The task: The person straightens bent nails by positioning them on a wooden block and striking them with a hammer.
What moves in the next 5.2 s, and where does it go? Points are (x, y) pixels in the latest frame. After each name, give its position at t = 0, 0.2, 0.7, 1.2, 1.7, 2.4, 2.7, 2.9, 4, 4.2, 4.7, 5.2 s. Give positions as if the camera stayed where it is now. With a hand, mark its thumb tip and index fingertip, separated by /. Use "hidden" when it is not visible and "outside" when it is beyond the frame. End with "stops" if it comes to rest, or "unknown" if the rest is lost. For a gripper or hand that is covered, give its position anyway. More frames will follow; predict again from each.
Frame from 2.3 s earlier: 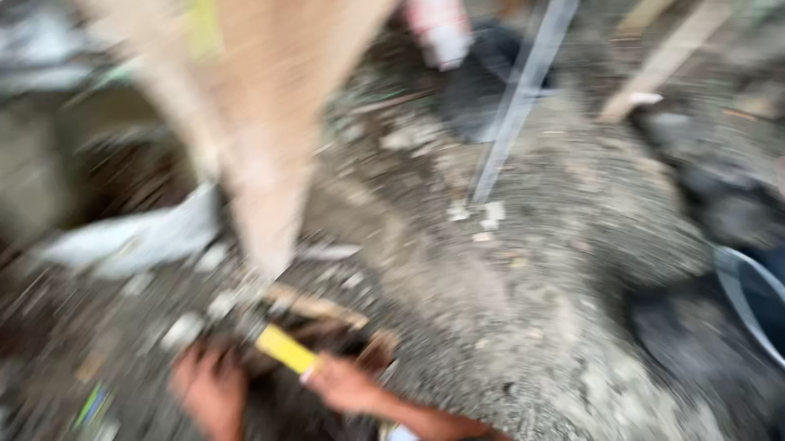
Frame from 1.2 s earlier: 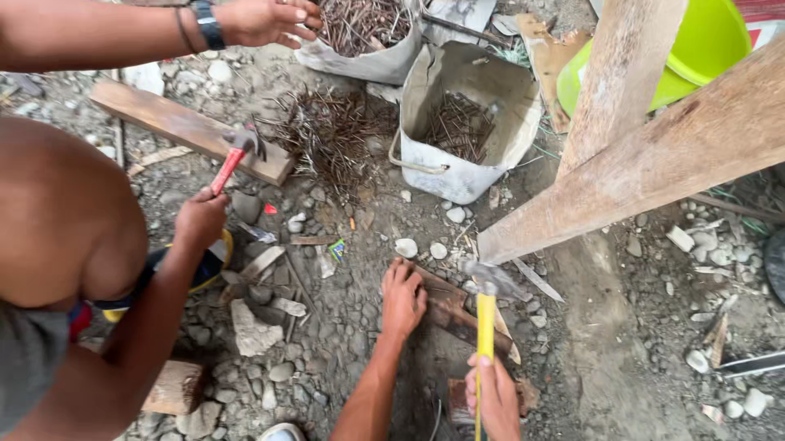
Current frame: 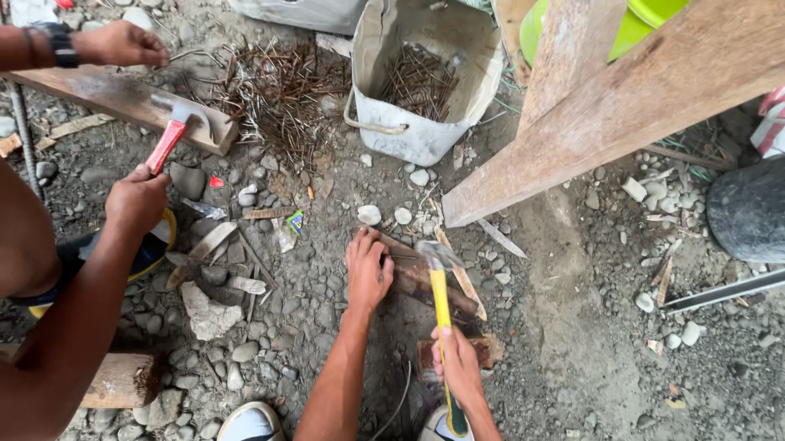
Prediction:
yellow-handled claw hammer: (442, 312) (441, 312) (441, 323) (436, 326) (445, 329) (457, 321) (456, 323) (449, 329) (455, 333) (459, 321) (462, 302) (444, 313)
left hand: (386, 257)/(383, 248) (386, 254)/(383, 245) (318, 229)/(317, 221) (115, 165)/(138, 171) (154, 159)/(164, 173) (135, 180)/(136, 178) (128, 180)/(129, 176) (276, 173)/(270, 170) (386, 254)/(389, 248) (392, 255)/(393, 249) (388, 255)/(389, 249) (395, 254)/(394, 247)
right hand: (441, 329)/(431, 339) (444, 325)/(433, 331) (441, 336)/(424, 347) (438, 340)/(424, 350) (439, 342)/(427, 347) (448, 345)/(441, 346) (446, 345)/(440, 347) (439, 350)/(433, 351) (450, 342)/(441, 333) (446, 339)/(449, 327) (452, 320)/(448, 311) (440, 327)/(437, 320)

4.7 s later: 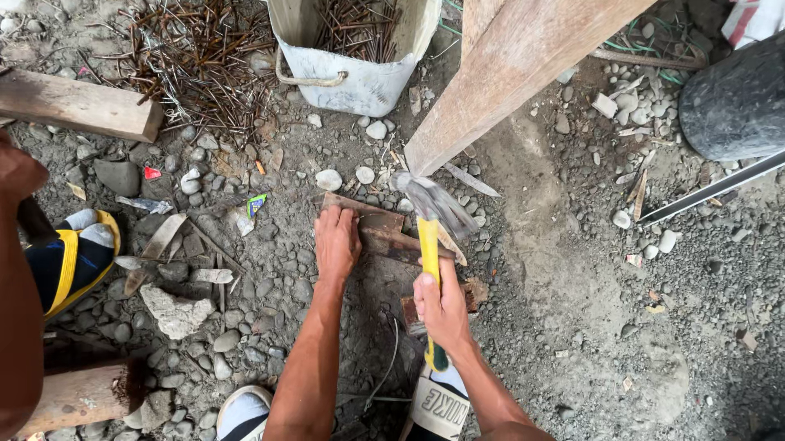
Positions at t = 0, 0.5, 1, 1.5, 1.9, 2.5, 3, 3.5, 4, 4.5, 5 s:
yellow-handled claw hammer: (430, 260) (411, 273) (424, 270) (429, 266) (437, 266) (430, 261) (426, 258) (418, 259) (406, 265) (408, 257) (416, 261)
right hand: (422, 280)/(417, 271) (408, 288)/(406, 281) (420, 289)/(414, 279) (424, 285)/(418, 275) (432, 285)/(422, 275) (429, 284)/(423, 273) (428, 273)/(423, 264) (421, 270)/(417, 264) (413, 271)/(411, 268) (405, 271)/(403, 274) (415, 272)/(405, 272)

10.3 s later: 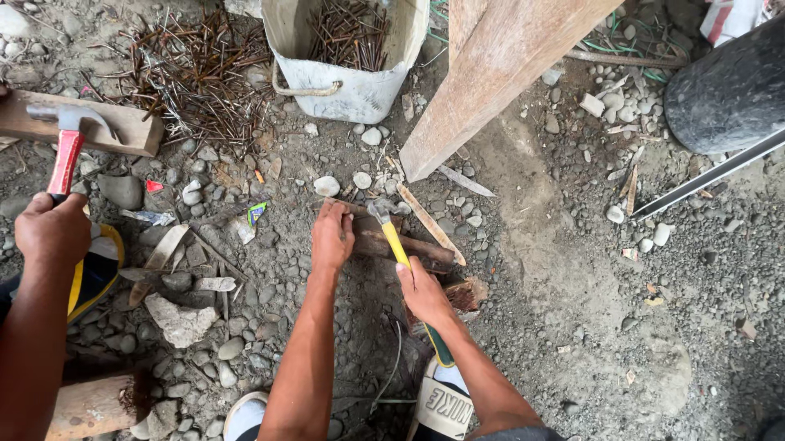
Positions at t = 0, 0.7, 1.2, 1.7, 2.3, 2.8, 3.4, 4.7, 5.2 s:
yellow-handled claw hammer: (402, 261) (398, 256) (402, 270) (413, 268) (420, 261) (427, 260) (403, 268) (413, 255) (399, 258)
left hand: (344, 219)/(346, 211) (343, 214)/(346, 207) (345, 224)/(350, 214) (349, 229)/(354, 220) (347, 225)/(350, 217) (359, 217)/(362, 211) (357, 226)/(358, 218) (350, 218)/(349, 212) (347, 216)/(349, 209)
right hand: (401, 265)/(405, 270) (393, 260)/(397, 267) (399, 276)/(401, 281) (415, 274)/(411, 274) (415, 272)/(411, 281) (427, 272)/(419, 282) (404, 279)/(401, 289) (409, 270)/(402, 275) (397, 264)/(403, 272)

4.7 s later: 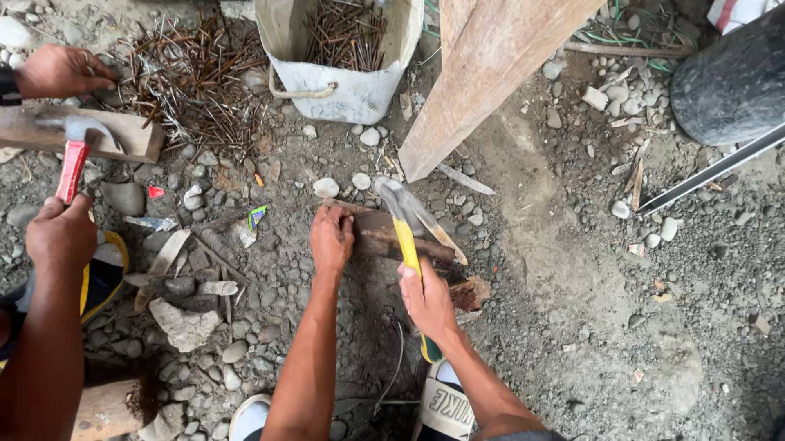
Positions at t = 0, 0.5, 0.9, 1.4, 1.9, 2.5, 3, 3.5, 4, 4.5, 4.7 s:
yellow-handled claw hammer: (410, 255) (396, 259) (416, 254) (394, 271) (407, 273) (409, 282) (415, 289) (404, 269) (428, 276) (409, 268) (431, 268)
rusty bent nail: (361, 217) (357, 214) (361, 218) (357, 224) (363, 233) (365, 230) (3, 177) hidden hidden hidden hidden
left hand: (346, 219)/(346, 214) (343, 217)/(345, 211) (344, 224)/(347, 217) (343, 230)/(343, 221) (349, 238)/(350, 231) (349, 238)/(349, 226) (99, 150)/(92, 145) (206, 241)/(210, 232) (12, 97)/(8, 99) (241, 212)/(241, 215) (473, 281)/(479, 273)
right hand: (406, 270)/(400, 275) (394, 264)/(400, 272) (411, 266)/(407, 271) (398, 276)/(395, 291) (414, 279)/(407, 288) (409, 284)/(404, 297) (413, 293)/(414, 305) (408, 284)/(409, 295) (417, 282)/(417, 288) (402, 280)/(414, 274) (421, 285)/(432, 282)

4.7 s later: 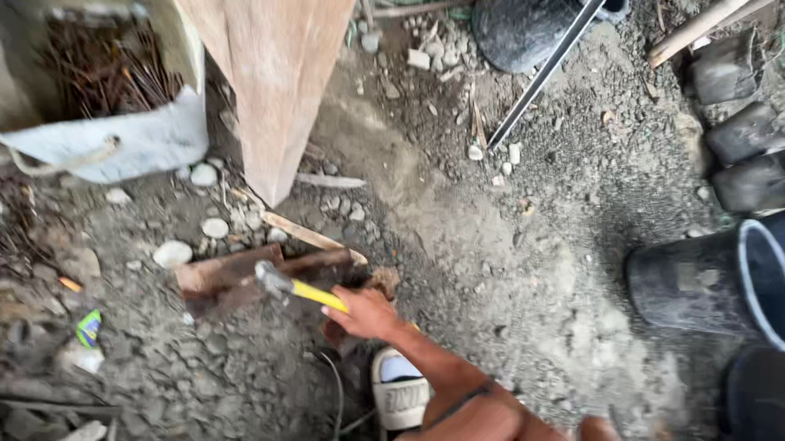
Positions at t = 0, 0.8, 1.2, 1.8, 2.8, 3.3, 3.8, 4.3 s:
yellow-handled claw hammer: (325, 299) (332, 305) (332, 303) (343, 312) (337, 305) (335, 316) (337, 319) (305, 316)
rusty bent nail: hidden hidden hidden hidden (63, 274) (234, 296) stops
left hand: (347, 324)/(352, 310) (104, 266)/(89, 264) (6, 312)/outside (8, 239)/outside (40, 287)/(57, 287) (231, 304)/(223, 298) (232, 309)/(231, 301) (229, 310)/(228, 305)
right hand: (321, 321)/(332, 310) (337, 321)/(345, 309) (330, 316)/(340, 307) (342, 321)/(351, 314) (338, 317)/(348, 309) (336, 331)/(344, 319) (334, 335)/(338, 322) (308, 324)/(311, 319)

